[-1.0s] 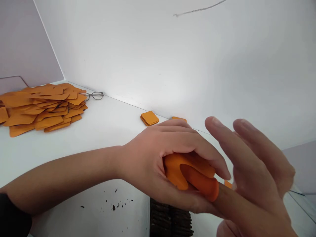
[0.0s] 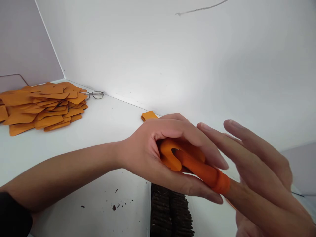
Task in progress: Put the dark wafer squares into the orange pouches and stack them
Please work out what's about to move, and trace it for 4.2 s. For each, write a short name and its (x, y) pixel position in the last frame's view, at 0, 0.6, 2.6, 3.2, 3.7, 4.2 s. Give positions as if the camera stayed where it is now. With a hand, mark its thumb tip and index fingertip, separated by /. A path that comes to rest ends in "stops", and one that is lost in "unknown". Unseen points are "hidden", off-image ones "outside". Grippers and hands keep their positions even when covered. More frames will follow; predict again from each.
orange pouch: (178, 153) (174, 155) (175, 160) (174, 157) (173, 155) (170, 139)
left hand: (215, 199)/(216, 171) (226, 200)/(220, 176) (226, 187)/(218, 172) (219, 174)/(217, 169) (222, 170)/(219, 159) (218, 164)/(207, 137)

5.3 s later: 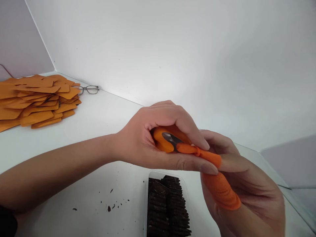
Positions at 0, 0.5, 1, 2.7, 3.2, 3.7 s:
orange pouch: (169, 138) (169, 135) (171, 142) (181, 146) (182, 155) (180, 148)
left hand: (217, 176)/(202, 149) (211, 183)/(198, 148) (220, 170)/(214, 148) unknown
right hand: (199, 169)/(202, 167) (210, 162)/(209, 156) (234, 159)/(236, 154) unknown

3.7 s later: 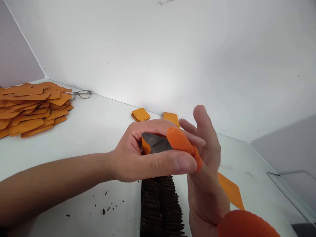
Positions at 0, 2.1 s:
orange pouch: (154, 144) (169, 158)
left hand: (204, 174)/(208, 164) (193, 186)/(202, 154)

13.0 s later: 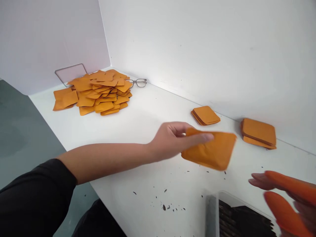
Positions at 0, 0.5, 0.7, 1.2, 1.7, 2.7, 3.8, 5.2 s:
orange pouch: (209, 149) (106, 82) hidden hidden hidden hidden hidden hidden
stack of orange pouches: (205, 116) (205, 116) (205, 116) (205, 116) (205, 116) (223, 147) (242, 170) (302, 230)
left hand: (219, 138)/(199, 142) (109, 80)/(107, 75) (115, 92)/(113, 82) (125, 95)/(119, 75) (224, 135)/(209, 106) (244, 145)/(212, 142) (258, 191)/(219, 161) (276, 184)/(290, 197)

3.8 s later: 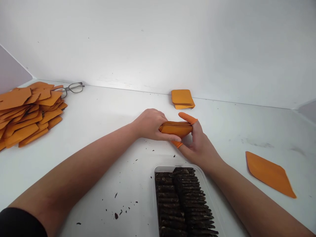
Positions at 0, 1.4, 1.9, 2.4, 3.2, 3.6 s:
stack of orange pouches: (176, 129) (205, 154) (205, 152) (208, 141) (195, 116) (187, 119)
orange pouch: hidden (199, 143) (197, 138) (197, 131) (178, 105) (170, 95)
left hand: (181, 141)/(157, 131) (182, 130)/(193, 135) (185, 128)/(195, 131) (189, 132)/(203, 125) (181, 119)/(179, 116) (168, 104)/(168, 107)

